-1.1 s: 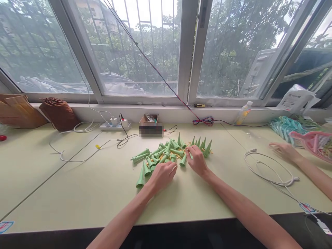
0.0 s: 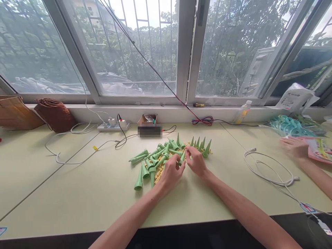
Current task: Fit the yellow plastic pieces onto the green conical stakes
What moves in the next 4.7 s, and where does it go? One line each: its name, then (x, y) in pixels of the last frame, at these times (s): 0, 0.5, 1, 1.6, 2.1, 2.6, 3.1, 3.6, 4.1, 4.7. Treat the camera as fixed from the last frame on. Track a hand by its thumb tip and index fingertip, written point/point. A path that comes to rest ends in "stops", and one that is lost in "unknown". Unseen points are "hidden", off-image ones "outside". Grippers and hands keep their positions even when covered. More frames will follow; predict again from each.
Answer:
small yellow plastic piece: (186, 149) (185, 149) (184, 151) (183, 154) (183, 154) (182, 156) (182, 152) (181, 149) (182, 153) (179, 155)
left hand: (184, 162)/(181, 162) (184, 164)/(181, 164) (182, 161)/(179, 157) (182, 160)/(180, 155) (180, 154)/(178, 159) (181, 155)/(177, 159) (177, 152)/(178, 156) (177, 152)/(175, 158) stops
right hand: (187, 151)/(183, 150) (186, 153)/(183, 149) (185, 153)/(183, 150) (185, 155)/(182, 154) (184, 158)/(185, 160) (184, 157)/(185, 160) (184, 153)/(183, 154) (184, 153)/(179, 148) (184, 154)/(184, 154) (182, 157)/(181, 158)

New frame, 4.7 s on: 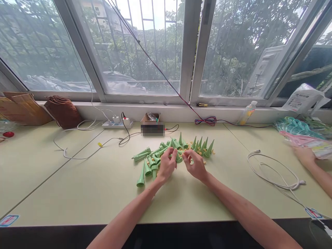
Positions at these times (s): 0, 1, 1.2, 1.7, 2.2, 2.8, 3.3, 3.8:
right hand: (184, 156)/(183, 157) (184, 155)/(183, 157) (184, 155)/(182, 156) (183, 156)/(179, 155) (183, 156)/(180, 155) (183, 156)/(184, 161) (184, 155)/(186, 162) (185, 153)/(189, 162)

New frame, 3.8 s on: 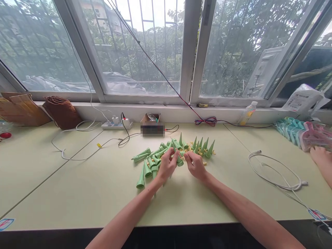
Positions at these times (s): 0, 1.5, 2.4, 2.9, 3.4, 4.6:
green conical stake: (179, 161) (181, 161) (180, 153) stops
left hand: (179, 151)/(177, 156) (182, 155)/(184, 155) (182, 158)/(182, 152) (183, 160)/(181, 159) (184, 157)/(184, 156) (184, 157)/(182, 158)
right hand: (185, 154)/(189, 163) (185, 157)/(187, 165) (186, 154)/(184, 156) (186, 154)/(186, 156) (186, 154)/(186, 157) (186, 155)/(184, 155)

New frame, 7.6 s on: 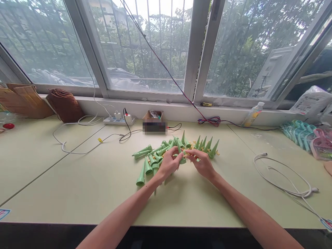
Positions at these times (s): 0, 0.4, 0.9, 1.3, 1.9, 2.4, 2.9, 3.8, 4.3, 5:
left hand: (185, 152)/(184, 154) (185, 154)/(183, 156) (185, 155)/(185, 154) (183, 151)/(183, 150) (183, 150)/(183, 151) (185, 152)/(185, 154) (187, 154)/(186, 155) (188, 159)/(186, 159) (186, 152)/(184, 152) (186, 154)/(185, 155)
right hand: (187, 156)/(184, 152) (187, 155)/(185, 156) (189, 154)/(192, 163) (186, 157)/(184, 152) (187, 156)/(184, 153) (188, 155)/(187, 158) (188, 154)/(189, 161) (188, 154)/(188, 159) (187, 156)/(184, 152) (188, 155)/(185, 154)

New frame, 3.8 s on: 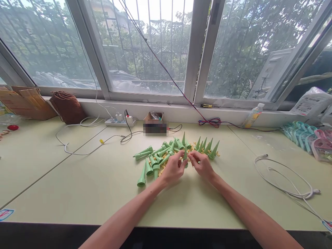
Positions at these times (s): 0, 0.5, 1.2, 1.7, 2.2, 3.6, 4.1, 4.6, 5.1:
small yellow plastic piece: (188, 155) (186, 156) (187, 156) (186, 155) (186, 156) (186, 156) (186, 155) (183, 148) hidden
left hand: (188, 160)/(187, 160) (186, 153)/(185, 154) (187, 156)/(185, 156) (186, 153)/(184, 153) (186, 152)/(184, 154) (186, 153)/(184, 153) (186, 154)/(183, 153) (183, 151)/(182, 150) (183, 152)/(182, 150)
right hand: (189, 155)/(189, 160) (187, 158)/(185, 153) (188, 157)/(185, 155) (188, 157)/(185, 154) (189, 156)/(184, 154) (188, 157)/(186, 154) (187, 154)/(188, 159) (183, 150)/(191, 151) (187, 145)/(189, 145)

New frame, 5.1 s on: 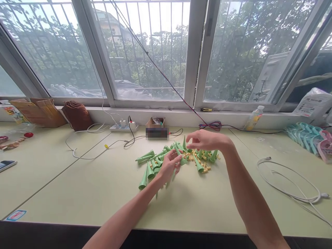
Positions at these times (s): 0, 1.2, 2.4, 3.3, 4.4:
small yellow plastic piece: hidden (185, 155) (187, 157) (192, 152) (192, 151)
left hand: (183, 155)/(182, 153) (184, 154)/(183, 154) (186, 157)/(185, 156) (185, 156)/(184, 158) (191, 164)/(189, 164)
right hand: (187, 148)/(189, 148) (188, 156)/(185, 156) (189, 158)/(186, 156) (193, 153)/(191, 152) (193, 152)/(192, 153)

